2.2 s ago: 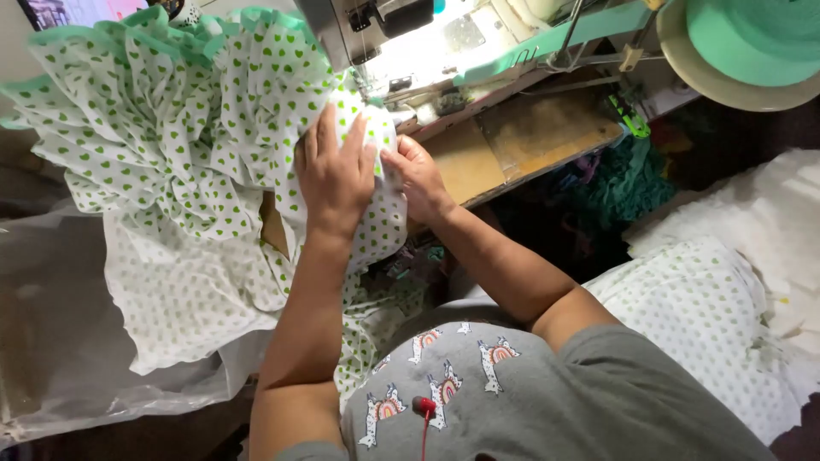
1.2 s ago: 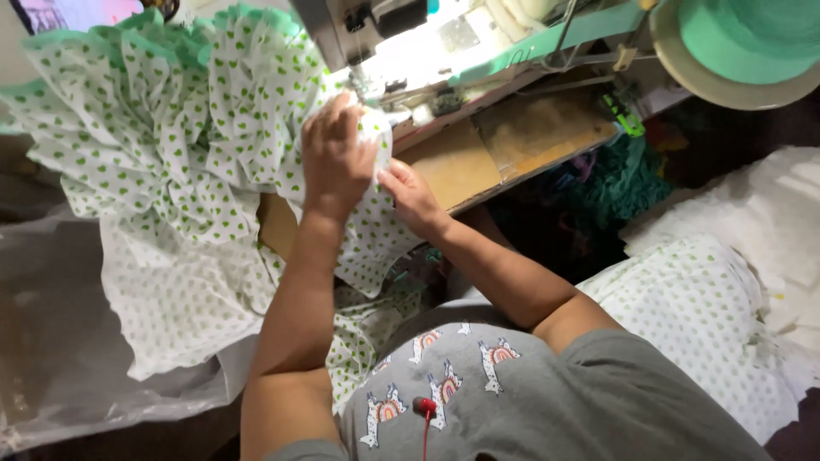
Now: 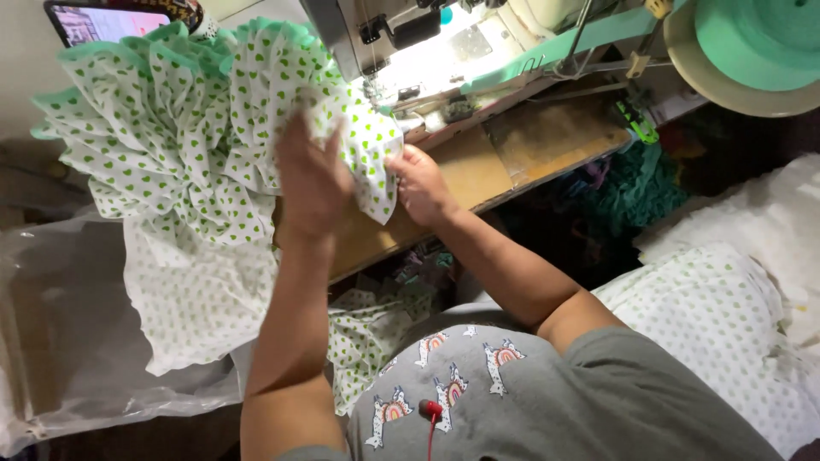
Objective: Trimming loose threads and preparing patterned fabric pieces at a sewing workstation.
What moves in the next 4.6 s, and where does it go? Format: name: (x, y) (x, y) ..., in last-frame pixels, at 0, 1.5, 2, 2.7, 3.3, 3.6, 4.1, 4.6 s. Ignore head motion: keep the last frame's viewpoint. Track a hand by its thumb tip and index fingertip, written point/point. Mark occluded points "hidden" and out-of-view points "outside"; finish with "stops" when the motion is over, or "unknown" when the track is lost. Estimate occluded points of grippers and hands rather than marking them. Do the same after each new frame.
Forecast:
white fabric piece with green hearts: (340, 134) (282, 116) stops
white fabric piece with green hearts: (199, 292) (157, 325) (135, 347) (315, 232) (320, 235) (323, 232) (327, 222) (357, 232)
left hand: (336, 120)/(312, 94) (267, 313)/(253, 313) (166, 400)/(170, 382) (401, 165)/(407, 136) (391, 155)/(398, 137) (372, 161)/(376, 134) (396, 149)/(373, 116) (385, 150)/(387, 128)
right hand: (384, 158)/(374, 156) (245, 285)/(228, 288) (286, 334)/(256, 335) (389, 171)/(397, 172) (382, 197)/(390, 174) (395, 189)/(389, 186) (392, 196)/(388, 189) (397, 179)/(412, 189)

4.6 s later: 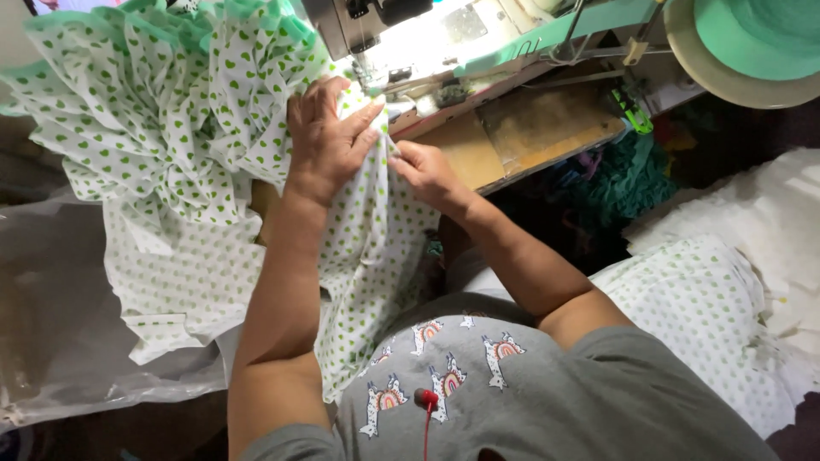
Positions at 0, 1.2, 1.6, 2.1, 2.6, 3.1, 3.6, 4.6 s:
white fabric piece with green hearts: (346, 211) (334, 164) (329, 161) (316, 151) (315, 135) (318, 128) (307, 115) (299, 98)
white fabric piece with green hearts: (179, 275) (179, 275) (179, 275) (179, 275) (179, 275) (179, 275) (179, 275) (146, 307)
left hand: (376, 129)/(378, 106) (368, 117)/(351, 86) (330, 67)/(296, 36) (382, 122)/(372, 94) (373, 141)/(389, 122) (322, 178)/(342, 157) (371, 136)/(369, 110) (236, 257)/(202, 241)
right hand: (388, 160)/(403, 171) (388, 135)/(385, 138) (379, 165)/(377, 166) (382, 154)/(379, 162) (387, 138)/(397, 151) (410, 141)/(413, 142) (389, 141)/(396, 150) (290, 208)/(285, 211)

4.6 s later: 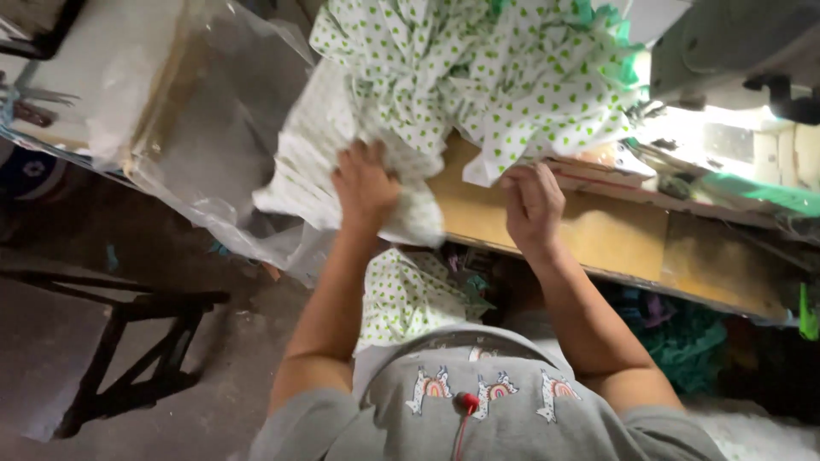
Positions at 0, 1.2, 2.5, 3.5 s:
bunch of green-trimmed heart-print fabric pieces: (410, 58) (199, 90) (229, 99) (306, 218)
white fabric piece with green hearts: (551, 96) (559, 81) stops
white fabric piece with green hearts: (340, 166) (354, 185) (379, 161) (369, 145)
left hand: (394, 176)/(379, 145) (211, 110)/(200, 91) (203, 116)/(188, 81) (410, 196)/(408, 194)
right hand: (503, 176)/(501, 176) (207, 89)/(193, 71) (407, 169)/(404, 138) (454, 206)/(432, 180)

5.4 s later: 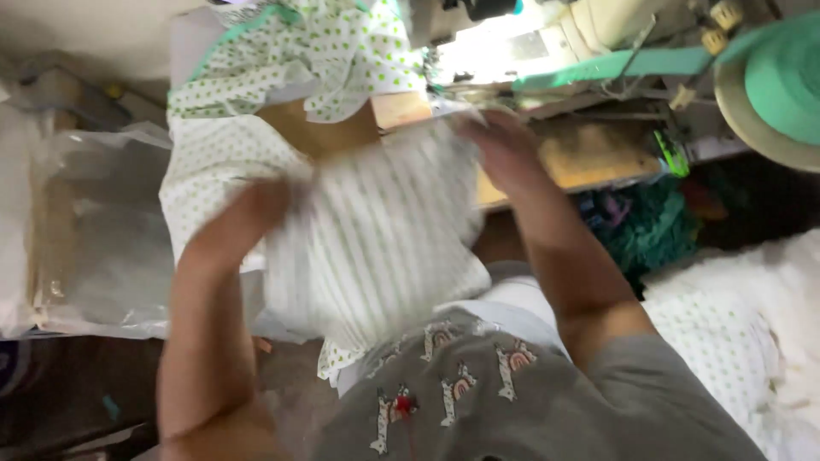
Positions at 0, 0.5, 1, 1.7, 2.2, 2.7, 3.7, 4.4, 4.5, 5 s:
white fabric piece with green hearts: (378, 237) (353, 183) (375, 166) (410, 150) (381, 115) (372, 111) (387, 144) (368, 136) (370, 123) (386, 123)
left hand: (318, 199)/(311, 198) (430, 139)/(431, 106) (429, 127)/(433, 113) (398, 216)/(408, 206) (425, 131)/(434, 114) (416, 88)/(402, 61) (356, 200)/(366, 199) (430, 121)/(428, 100) (425, 121)/(430, 114) (417, 193)/(421, 177)
right hand: (464, 128)/(462, 127) (424, 161)/(424, 163) (425, 140)/(422, 142) (450, 139)/(448, 141) (423, 137)/(424, 129) (434, 128)/(432, 142) (430, 151)/(427, 147) (424, 142)/(423, 137) (423, 147)/(424, 142) (444, 150)/(443, 150)

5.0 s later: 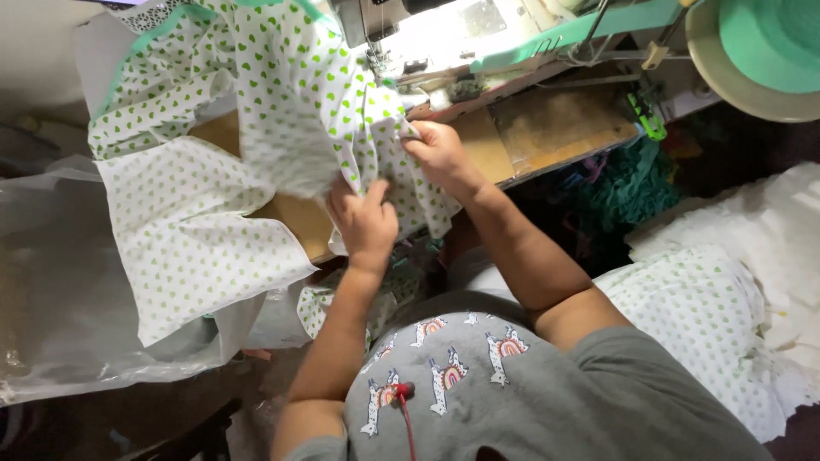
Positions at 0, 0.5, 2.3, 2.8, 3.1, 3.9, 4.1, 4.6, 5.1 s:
white fabric piece with green hearts: (333, 128) (367, 150) (273, 59) (273, 59) (273, 59) (273, 59) (273, 59) (273, 59) hidden
white fabric piece with green hearts: (190, 233) (190, 233) (160, 256) (152, 268) (173, 264) (320, 205) (324, 197) (335, 191) (363, 195)
left hand: (382, 197)/(383, 181) (343, 214)/(357, 189) (255, 275)/(252, 275) (244, 279)/(209, 265) (183, 292)/(172, 273) (374, 142)/(381, 106) (378, 132)/(377, 103) (390, 112)/(385, 88) (392, 127)/(394, 105)
right hand: (403, 146)/(402, 147) (427, 152)/(426, 151) (262, 251)/(238, 247) (241, 240)/(245, 238) (247, 213)/(227, 210) (387, 142)/(388, 144) (391, 155)/(389, 154) (393, 135)/(384, 134) (402, 132)/(407, 144)

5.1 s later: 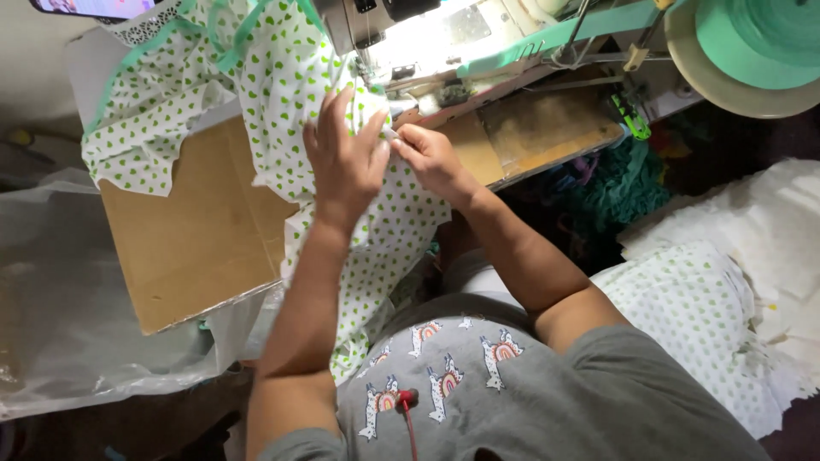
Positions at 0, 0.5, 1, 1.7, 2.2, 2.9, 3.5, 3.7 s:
white fabric piece with green hearts: (352, 205) (345, 165) (322, 168) (313, 169) (328, 149) (334, 117) (307, 118) (287, 107)
left hand: (380, 139)/(382, 117) (302, 157)/(323, 150) (371, 125)/(362, 94) (385, 144)/(384, 111) (379, 136)/(387, 116) (317, 142)/(317, 115) (364, 105)/(345, 71) (349, 74)/(320, 47)
right hand: (391, 143)/(396, 154) (396, 137)/(402, 136) (379, 137)/(374, 133) (380, 157)/(377, 161) (380, 156)/(376, 165) (394, 148)/(397, 147) (393, 144)/(396, 157) (414, 170)/(413, 180)

